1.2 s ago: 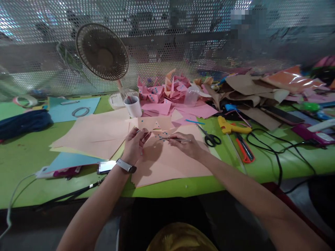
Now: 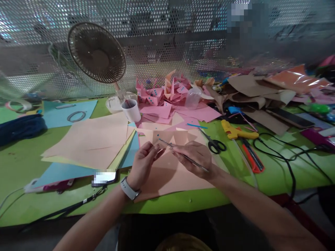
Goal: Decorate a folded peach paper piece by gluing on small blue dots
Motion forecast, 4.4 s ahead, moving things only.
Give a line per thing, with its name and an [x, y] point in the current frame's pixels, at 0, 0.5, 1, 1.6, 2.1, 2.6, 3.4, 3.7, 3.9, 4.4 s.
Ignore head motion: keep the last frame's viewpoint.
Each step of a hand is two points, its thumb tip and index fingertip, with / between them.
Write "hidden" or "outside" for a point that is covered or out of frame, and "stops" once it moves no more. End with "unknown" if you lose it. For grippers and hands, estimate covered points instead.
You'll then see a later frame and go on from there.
folded peach paper piece: [166, 138] [166, 138] [166, 138] [167, 138] [167, 142] [166, 144] stops
metal tweezers: [182, 155] [183, 155] [183, 155] [183, 155] [190, 134] [186, 137] stops
left hand: [160, 146]/[157, 151] [161, 146]/[157, 152] [162, 147]/[158, 152] [162, 147]/[159, 150] [165, 149]/[164, 148] [165, 148]/[161, 150] [163, 148]/[161, 151] [164, 148]/[162, 148] [164, 149]/[162, 149] [162, 148]/[161, 144]
right hand: [176, 155]/[169, 153] [176, 154]/[169, 151] [176, 154]/[172, 149] [175, 155]/[172, 150] [177, 141]/[173, 133] [175, 145]/[170, 136] [176, 146]/[170, 138] [176, 146]/[170, 137] [176, 146]/[170, 138] [176, 147]/[170, 141]

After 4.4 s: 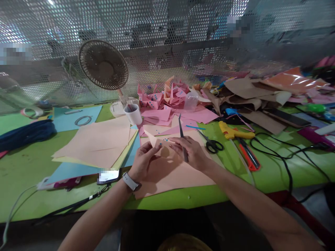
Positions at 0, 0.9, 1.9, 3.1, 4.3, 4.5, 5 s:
folded peach paper piece: [164, 146] [164, 147] [165, 145] [163, 142] [164, 144] [163, 143] [158, 140]
metal tweezers: [183, 139] [181, 139] [184, 138] [193, 131] [191, 153] [191, 153] hidden
yellow hot glue gun: [231, 132] [231, 132] [231, 132] [231, 132] [211, 125] [205, 123] [181, 133]
left hand: [161, 147]/[160, 144] [161, 147]/[157, 139] [161, 147]/[157, 149] [152, 141]/[148, 144] [154, 142]/[150, 147] stops
right hand: [174, 146]/[168, 140] [173, 147]/[168, 141] [174, 145]/[169, 137] [190, 139]/[181, 135] unknown

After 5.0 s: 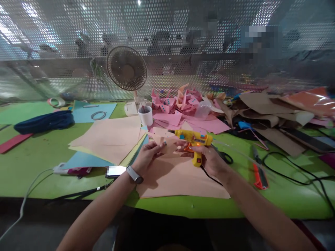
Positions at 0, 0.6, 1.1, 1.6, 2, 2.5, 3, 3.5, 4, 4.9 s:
yellow hot glue gun: [194, 140] [191, 143] [190, 144] [191, 145] [190, 145] [190, 145] [190, 145] [190, 145] [189, 145] [263, 125]
right hand: [190, 148]/[183, 143] [188, 153]/[185, 151] [187, 152]/[185, 151] [186, 154]/[182, 150] [185, 153]/[183, 149] [185, 153]/[182, 150] [185, 152]/[182, 151] [185, 151]/[183, 151] [185, 152]/[182, 151] [244, 132]/[239, 128]

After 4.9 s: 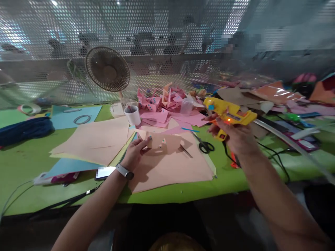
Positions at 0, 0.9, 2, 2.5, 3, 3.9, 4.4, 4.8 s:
folded peach paper piece: [160, 140] [155, 135] [154, 136] [155, 137] [155, 137] [158, 138] stops
metal tweezers: [185, 151] [185, 151] [197, 132] [194, 137] [179, 131] [178, 136] [177, 138] [179, 141]
yellow hot glue gun: [228, 114] [223, 130] hidden [223, 134] stops
left hand: [150, 139]/[146, 143] [144, 135]/[139, 138] [143, 136]/[140, 140] [144, 137]/[141, 140] [145, 137]/[143, 140] [151, 139]/[148, 143] [153, 140]/[149, 145] [154, 141]/[150, 146]
right hand: [215, 120]/[212, 118] [223, 136]/[220, 128] [201, 129]/[201, 129] [190, 135]/[192, 138] [179, 125]/[177, 128] [174, 145]/[172, 139] [174, 146]/[171, 142] [173, 148]/[171, 146]

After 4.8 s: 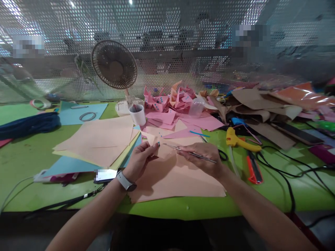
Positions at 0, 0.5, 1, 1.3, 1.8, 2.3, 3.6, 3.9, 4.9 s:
folded peach paper piece: [165, 144] [166, 146] [166, 149] [166, 150] [166, 150] [167, 149] [164, 143] [157, 138] [157, 136]
metal tweezers: [191, 153] [209, 141] [191, 149] [190, 149] [189, 149] [191, 149] [209, 135] [220, 125] [241, 128]
left hand: [158, 145]/[153, 150] [158, 145]/[154, 150] [161, 146]/[156, 152] [161, 146]/[155, 152] [161, 146]/[154, 152] [162, 147]/[155, 153] [150, 139]/[147, 143] [142, 136]/[141, 139] [143, 137]/[141, 139]
right hand: [181, 156]/[178, 153] [196, 134]/[194, 137] [182, 147]/[183, 142] [182, 148]/[183, 143] [182, 147]/[183, 144] [183, 146]/[184, 143] [203, 130]/[201, 127] [221, 115]/[212, 119] [264, 109]/[223, 118]

